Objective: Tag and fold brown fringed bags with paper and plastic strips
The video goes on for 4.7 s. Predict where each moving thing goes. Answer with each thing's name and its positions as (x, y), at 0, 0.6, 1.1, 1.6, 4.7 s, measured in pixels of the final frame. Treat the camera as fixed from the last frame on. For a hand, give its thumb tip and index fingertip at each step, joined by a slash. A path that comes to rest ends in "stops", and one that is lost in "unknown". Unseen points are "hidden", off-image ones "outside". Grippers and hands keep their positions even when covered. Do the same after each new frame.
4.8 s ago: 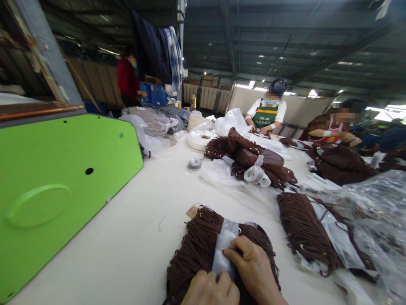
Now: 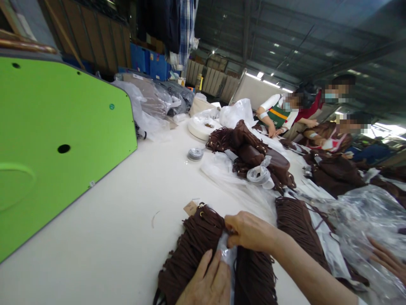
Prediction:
left hand: (225, 279)/(229, 269) (221, 284)/(225, 272) (227, 283)/(228, 268) (215, 214)/(218, 204) (174, 216)/(184, 216)
right hand: (229, 245)/(228, 235) (225, 281)/(217, 259) unknown

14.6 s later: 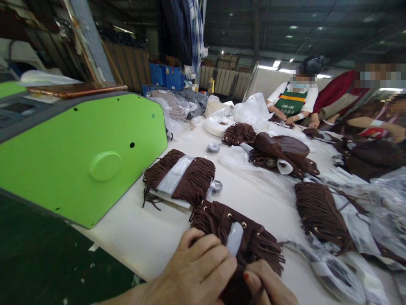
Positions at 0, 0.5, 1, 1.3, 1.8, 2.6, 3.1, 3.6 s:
brown fringed drawstring bag: (236, 250) (237, 267) (234, 273) (246, 250) (242, 248) (243, 247) (242, 249) (247, 248)
left hand: (231, 290)/(233, 257) (222, 293)/(214, 284) (220, 268)/(215, 276) (226, 247)/(236, 229) (220, 238)/(228, 238) (212, 259)/(231, 269) (206, 272)/(229, 275) (236, 288)/(254, 260)

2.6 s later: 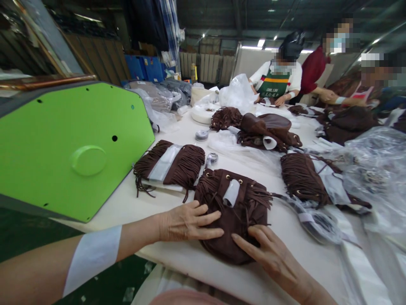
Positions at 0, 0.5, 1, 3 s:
brown fringed drawstring bag: (231, 213) (231, 216) (233, 213) (229, 204)
left hand: (204, 228)/(222, 232) (201, 240)/(221, 238) (222, 242)/(236, 217) (232, 200)/(243, 185)
right hand: (258, 244)/(233, 236) (260, 257)/(238, 237) (230, 247)/(228, 225) (260, 203)/(254, 193)

